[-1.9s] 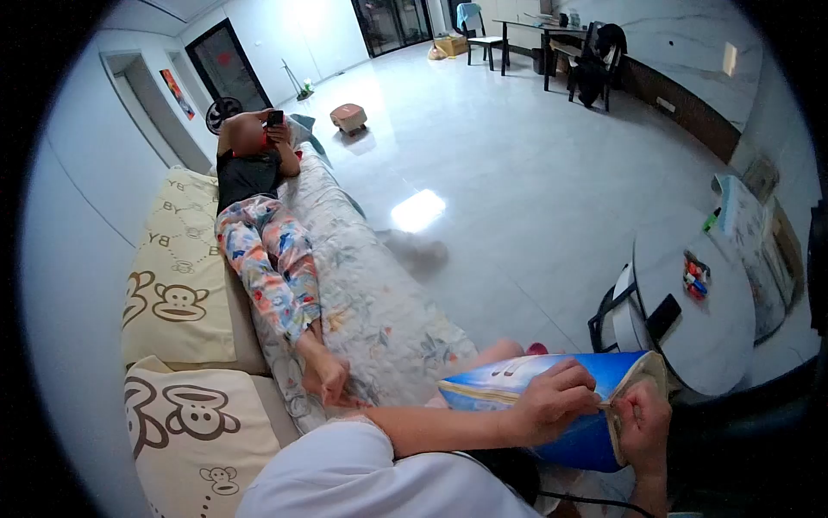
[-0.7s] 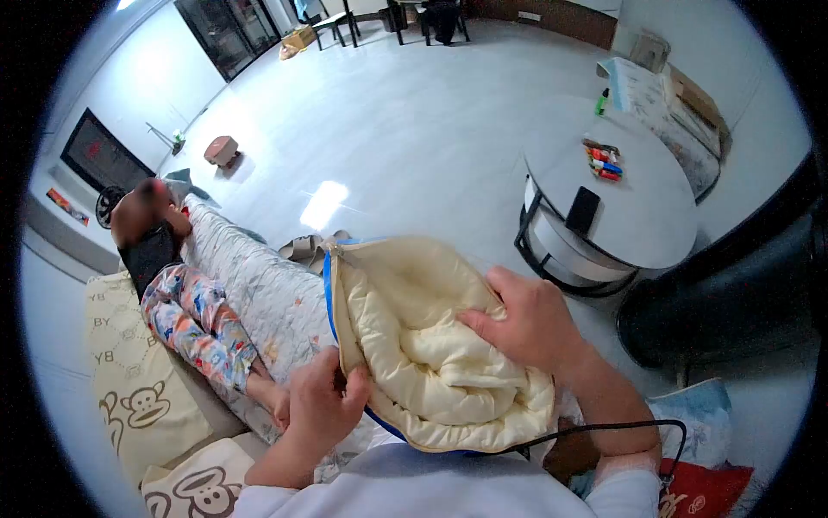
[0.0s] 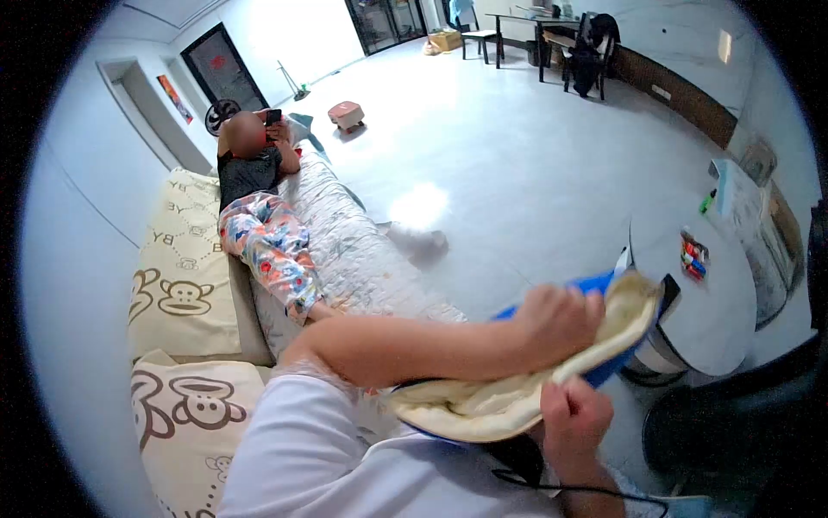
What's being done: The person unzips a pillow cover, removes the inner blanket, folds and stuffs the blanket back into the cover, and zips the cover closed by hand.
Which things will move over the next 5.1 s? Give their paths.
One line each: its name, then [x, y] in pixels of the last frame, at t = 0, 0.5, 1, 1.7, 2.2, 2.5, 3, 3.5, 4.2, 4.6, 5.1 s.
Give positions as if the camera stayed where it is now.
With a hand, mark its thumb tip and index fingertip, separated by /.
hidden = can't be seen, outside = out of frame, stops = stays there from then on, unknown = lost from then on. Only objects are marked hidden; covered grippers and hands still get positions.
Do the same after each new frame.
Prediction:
blue zippered pillow cover with cream blanket: [530, 365] [547, 390] [543, 388] [534, 385] [529, 385] [531, 384] [524, 377] [511, 352] [521, 351] [531, 347] [547, 338]
left hand: [585, 319]/[577, 312] [607, 354]/[604, 347] [582, 415]/[589, 395] [579, 408]/[577, 393] [587, 416]/[588, 402] [582, 417]/[582, 404] [575, 414]/[574, 393] [512, 350]/[504, 326] [507, 329]/[499, 315] [498, 320]/[488, 313] [523, 329]/[520, 304]
right hand: [544, 389]/[553, 405] [556, 390]/[552, 397] [548, 448]/[550, 440] [596, 415]/[604, 412] [591, 426]/[598, 403] [594, 430]/[592, 414] [579, 389]/[592, 388] [551, 341]/[570, 348] [550, 355]/[571, 360] [578, 364]/[603, 311] [600, 353]/[615, 314]

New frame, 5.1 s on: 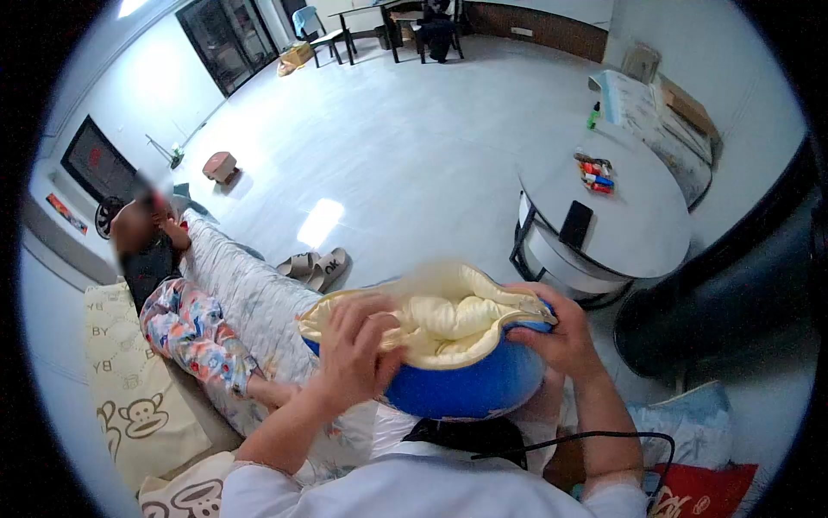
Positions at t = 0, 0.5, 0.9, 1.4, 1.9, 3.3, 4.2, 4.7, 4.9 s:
blue zippered pillow cover with cream blanket: [437, 347] [442, 350] [448, 350] [451, 352] [451, 350] [472, 361] [460, 352] [462, 344] [454, 340]
left hand: [409, 347]/[394, 324] [488, 345]/[481, 329] [533, 361]/[551, 330] [535, 331]/[532, 319] [526, 319]/[515, 325] [546, 346]/[537, 349] [529, 415]/[538, 396] [539, 376]/[541, 355] [520, 358]/[522, 344]
right hand: [504, 339]/[508, 290] [511, 362]/[518, 310] [527, 332]/[525, 316] [540, 337]/[532, 315] [528, 343]/[536, 319] [585, 366]/[600, 356] [553, 412]/[566, 333] [561, 381]/[562, 357] [542, 370]/[546, 353]

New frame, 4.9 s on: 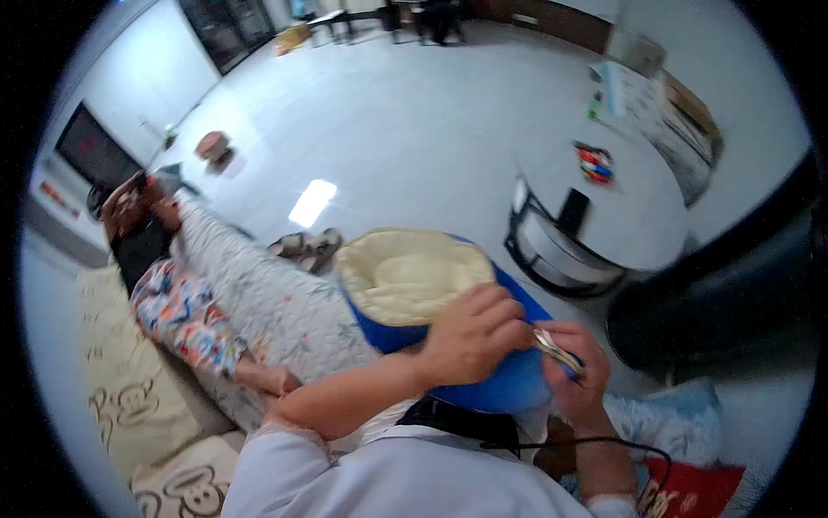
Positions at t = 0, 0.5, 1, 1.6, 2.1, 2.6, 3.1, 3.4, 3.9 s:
blue zippered pillow cover with cream blanket: [450, 324] [485, 332] [543, 350] [533, 347] [534, 351] [522, 360] [512, 356] [506, 362] [470, 349]
left hand: [518, 345]/[521, 331] [536, 392]/[529, 371] [570, 362]/[568, 358] [541, 371]/[553, 355] [534, 383]/[531, 381] [494, 385]/[483, 383] [495, 394]/[501, 376] [508, 421]/[519, 414] [519, 401]/[523, 392]
right hand: [541, 358]/[545, 340] [549, 403]/[569, 383] [585, 377]/[595, 361] [559, 377]/[570, 366] [546, 386]/[563, 369] [573, 428]/[592, 407] [590, 402]/[599, 386] [529, 335]/[548, 324] [525, 331]/[531, 347]

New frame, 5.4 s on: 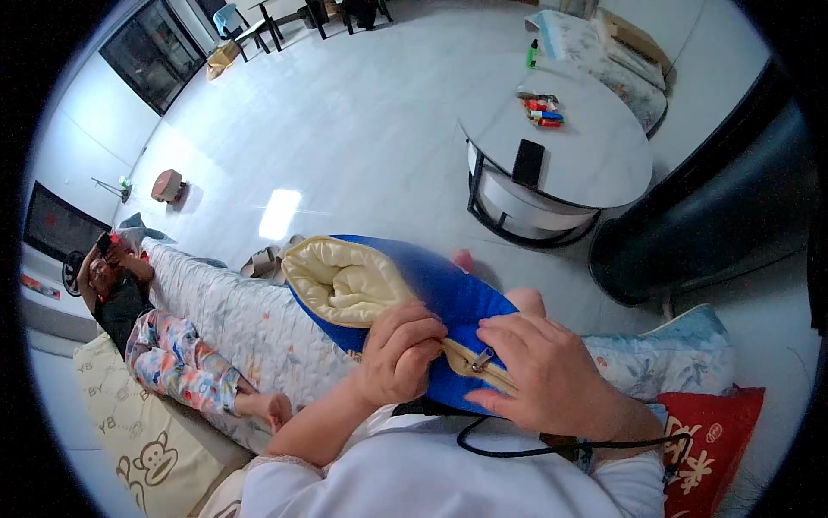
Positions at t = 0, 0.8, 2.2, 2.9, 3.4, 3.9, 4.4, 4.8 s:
blue zippered pillow cover with cream blanket: [404, 317] [405, 315] [388, 320] [377, 330] [379, 330] [377, 369] [436, 320] [431, 291]
left hand: [438, 353]/[433, 344] [461, 372]/[460, 351] [496, 374]/[488, 340] [485, 387]/[481, 363] [473, 378]/[466, 363] [244, 289]/[242, 294] [345, 278]/[340, 252] [388, 176]/[351, 182]
right hand: [476, 402]/[484, 336] [486, 378]/[490, 365] [499, 363]/[509, 350] [470, 391]/[486, 332] [468, 380]/[497, 361] [503, 437]/[515, 430] [545, 365]/[554, 347] [527, 276]/[497, 272]

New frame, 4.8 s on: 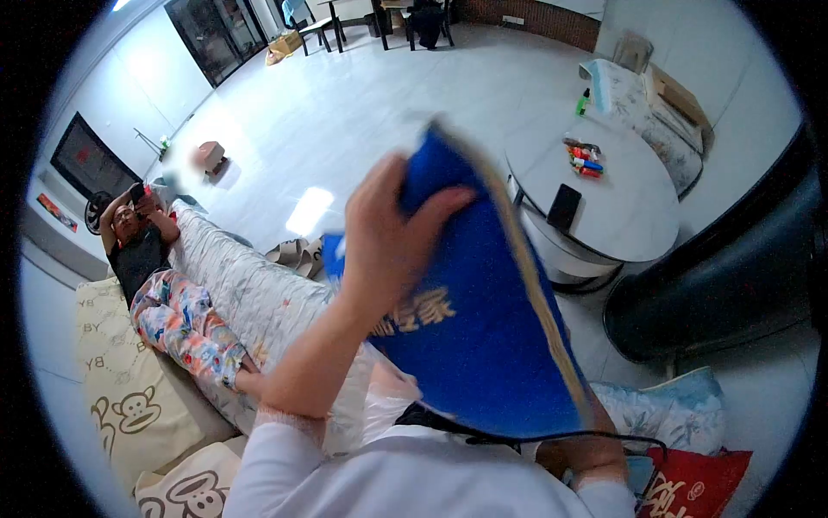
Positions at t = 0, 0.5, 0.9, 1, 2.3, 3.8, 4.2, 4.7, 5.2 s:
blue zippered pillow cover with cream blanket: [466, 304] [414, 330] [401, 316] [404, 322] [464, 271] [482, 326] [487, 330] [470, 321] [458, 312]
left hand: [460, 192]/[424, 191] [450, 309]/[441, 274] [445, 347]/[441, 312] [460, 350]/[457, 316] [360, 303]/[367, 275] [377, 345]/[372, 342] [381, 347]/[376, 344] [353, 335]/[354, 329] [342, 323]/[345, 323]
right hand: [549, 309]/[522, 302] [510, 321]/[479, 320] [471, 309]/[452, 322] [485, 314]/[469, 325] [569, 305]/[574, 257] [583, 352]/[573, 346] [586, 365]/[578, 345] [578, 343]/[572, 321] [567, 316]/[563, 305]

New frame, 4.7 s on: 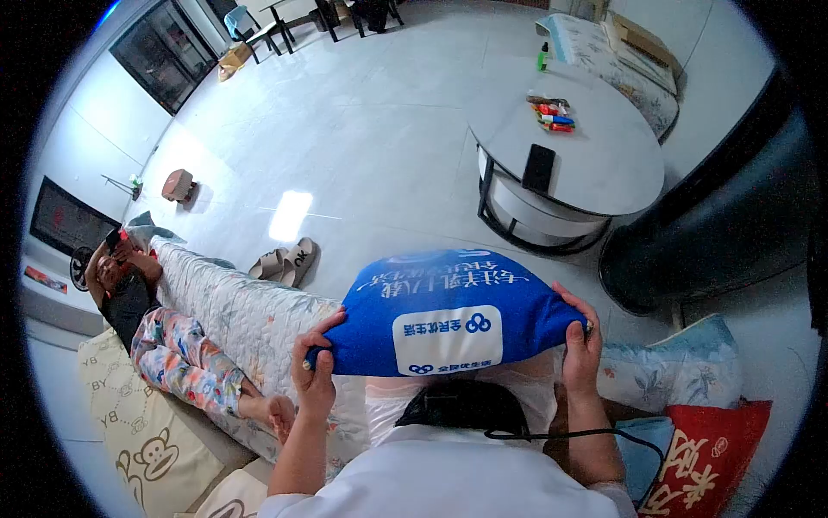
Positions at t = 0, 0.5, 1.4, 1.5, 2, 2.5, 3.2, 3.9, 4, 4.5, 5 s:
blue zippered pillow cover with cream blanket: [446, 317] [431, 310] [384, 348] [387, 347] [399, 357] [376, 327] [408, 323] [399, 340] [397, 341] [399, 346] [414, 334]
left hand: [325, 354]/[328, 345] [313, 342]/[318, 340] [469, 322]/[450, 253] [472, 308]/[457, 251] [468, 286]/[461, 269] [307, 248]/[307, 246] [257, 318]/[264, 301] [485, 343]/[488, 304] [482, 339]/[476, 307] [449, 343]/[451, 319] [418, 342]/[393, 296]
right hand: [573, 322]/[564, 297] [556, 295]/[551, 281] [505, 264]/[453, 257] [494, 268]/[457, 259] [497, 264]/[495, 277] [495, 315]/[497, 322] [559, 306]/[556, 321] [521, 340]/[523, 344] [518, 345]/[520, 347] [533, 337]/[544, 345] [561, 321]/[560, 330]

